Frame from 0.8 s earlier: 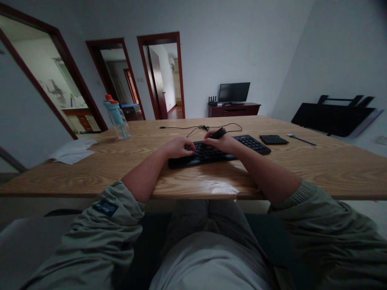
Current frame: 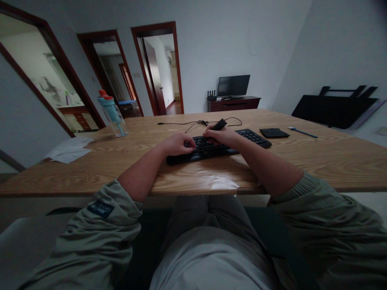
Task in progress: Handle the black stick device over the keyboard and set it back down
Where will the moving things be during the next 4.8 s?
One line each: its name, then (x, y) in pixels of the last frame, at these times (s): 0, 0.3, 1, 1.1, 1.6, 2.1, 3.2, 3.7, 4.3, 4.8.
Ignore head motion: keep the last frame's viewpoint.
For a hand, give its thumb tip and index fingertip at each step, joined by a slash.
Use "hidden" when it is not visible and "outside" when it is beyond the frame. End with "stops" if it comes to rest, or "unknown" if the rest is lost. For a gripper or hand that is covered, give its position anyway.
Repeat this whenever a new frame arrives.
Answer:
black stick device: (218, 126) (217, 128) (217, 128) (217, 127) (215, 131) (211, 124) (198, 123) (195, 122) (260, 100) (299, 113)
left hand: (192, 150)/(195, 150) (192, 152)/(194, 152) (193, 150)/(195, 151) (193, 150)/(195, 151) (193, 152)/(196, 153) (197, 152)/(197, 153) (175, 131)/(174, 137) (174, 134)/(171, 139) (171, 133)/(170, 138) (171, 135)/(169, 139)
right hand: (203, 135)/(207, 137) (203, 138)/(205, 138) (202, 138)/(205, 138) (202, 137)/(205, 138) (202, 143)/(202, 141) (196, 128)/(198, 134) (189, 127)/(190, 134) (187, 126)/(189, 135) (243, 105)/(245, 114) (281, 117)/(281, 121)

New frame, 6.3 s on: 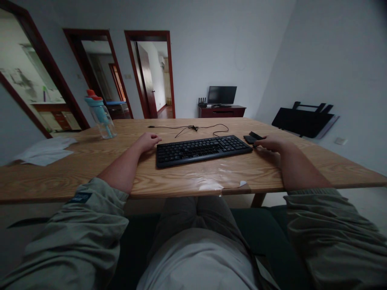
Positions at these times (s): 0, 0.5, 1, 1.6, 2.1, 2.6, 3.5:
black stick device: (256, 136) (254, 136) (255, 135) (255, 134) (258, 131) (240, 130) (200, 128)
left hand: (162, 140)/(160, 143) (162, 140)/(160, 143) (162, 140)/(159, 144) (162, 140)/(159, 144) (162, 140)/(160, 144) (165, 141)/(163, 145) (184, 149)/(185, 148)

